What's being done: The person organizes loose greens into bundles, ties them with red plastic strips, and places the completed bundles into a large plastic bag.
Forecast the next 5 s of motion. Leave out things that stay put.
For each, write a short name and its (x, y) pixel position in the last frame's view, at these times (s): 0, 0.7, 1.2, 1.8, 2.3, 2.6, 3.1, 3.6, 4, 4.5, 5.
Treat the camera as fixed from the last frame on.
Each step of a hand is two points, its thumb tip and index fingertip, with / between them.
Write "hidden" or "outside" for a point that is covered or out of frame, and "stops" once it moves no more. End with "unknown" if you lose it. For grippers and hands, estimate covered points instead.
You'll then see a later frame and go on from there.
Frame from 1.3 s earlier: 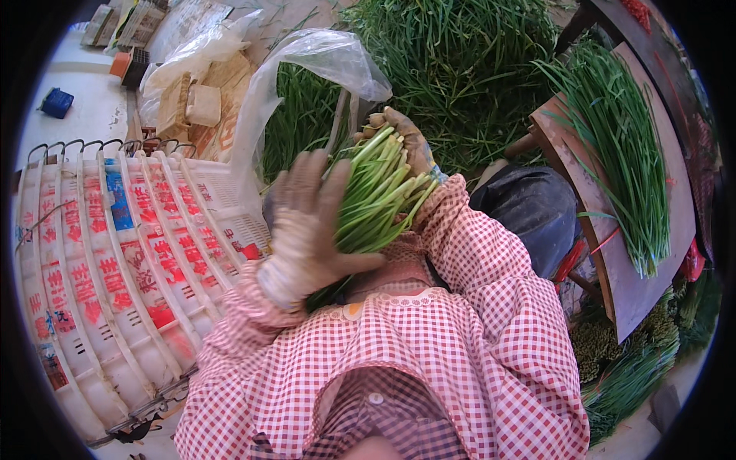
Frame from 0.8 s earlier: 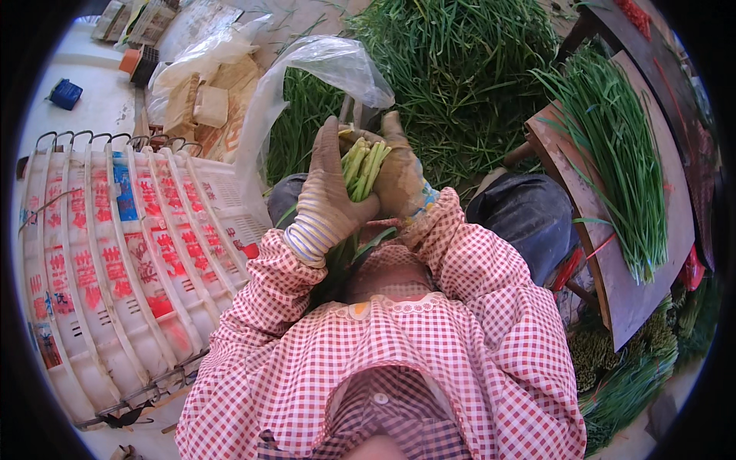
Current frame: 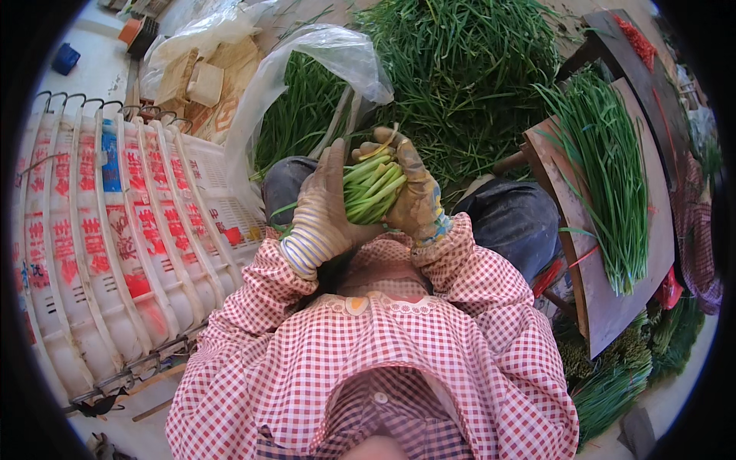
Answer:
bunch of green chives: (366, 195) (345, 237) (440, 129) (451, 39) (429, 116) (434, 68) (424, 67) (359, 47) (392, 83) (359, 88) (350, 82)
left hand: (381, 224)/(339, 143) (387, 157)/(381, 142) (273, 110)/(267, 93) (451, 197)/(489, 162) (412, 101)/(459, 87) (453, 112)/(490, 79) (427, 74)/(454, 61) (343, 61)/(365, 40) (392, 112)/(420, 86) (383, 118)/(407, 92) (365, 122)/(397, 79)
right hand: (410, 145)/(377, 131) (374, 166)/(385, 116) (596, 83)/(580, 58) outside (482, 183)/(491, 146) (494, 166)/(510, 124) (511, 106)/(505, 71) (504, 91)/(487, 87) (450, 99)/(454, 88) (427, 93)/(441, 81) (427, 103)/(435, 92)

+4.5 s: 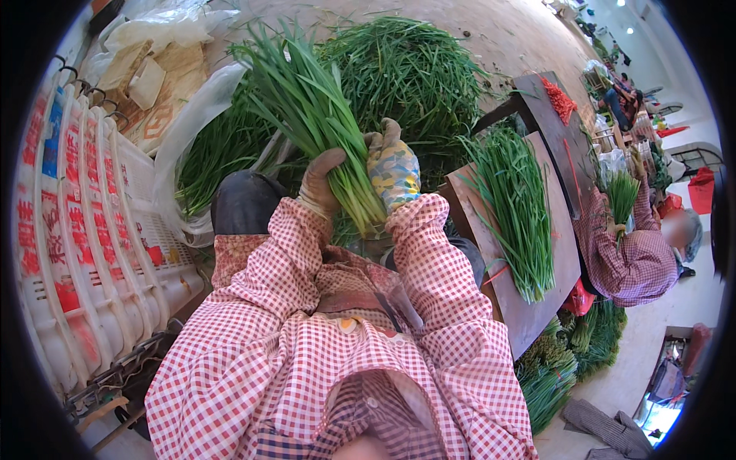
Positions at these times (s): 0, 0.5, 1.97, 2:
bunch of green chives: (316, 121) (311, 114) (381, 63) (379, 69)
left hand: (338, 153)/(358, 133) (329, 153)/(356, 120) (423, 112)/(433, 93) (416, 112)/(426, 89)
right hand: (374, 136)/(385, 127) (370, 144)/(376, 135) (419, 120)/(466, 61) (431, 115)/(479, 60)

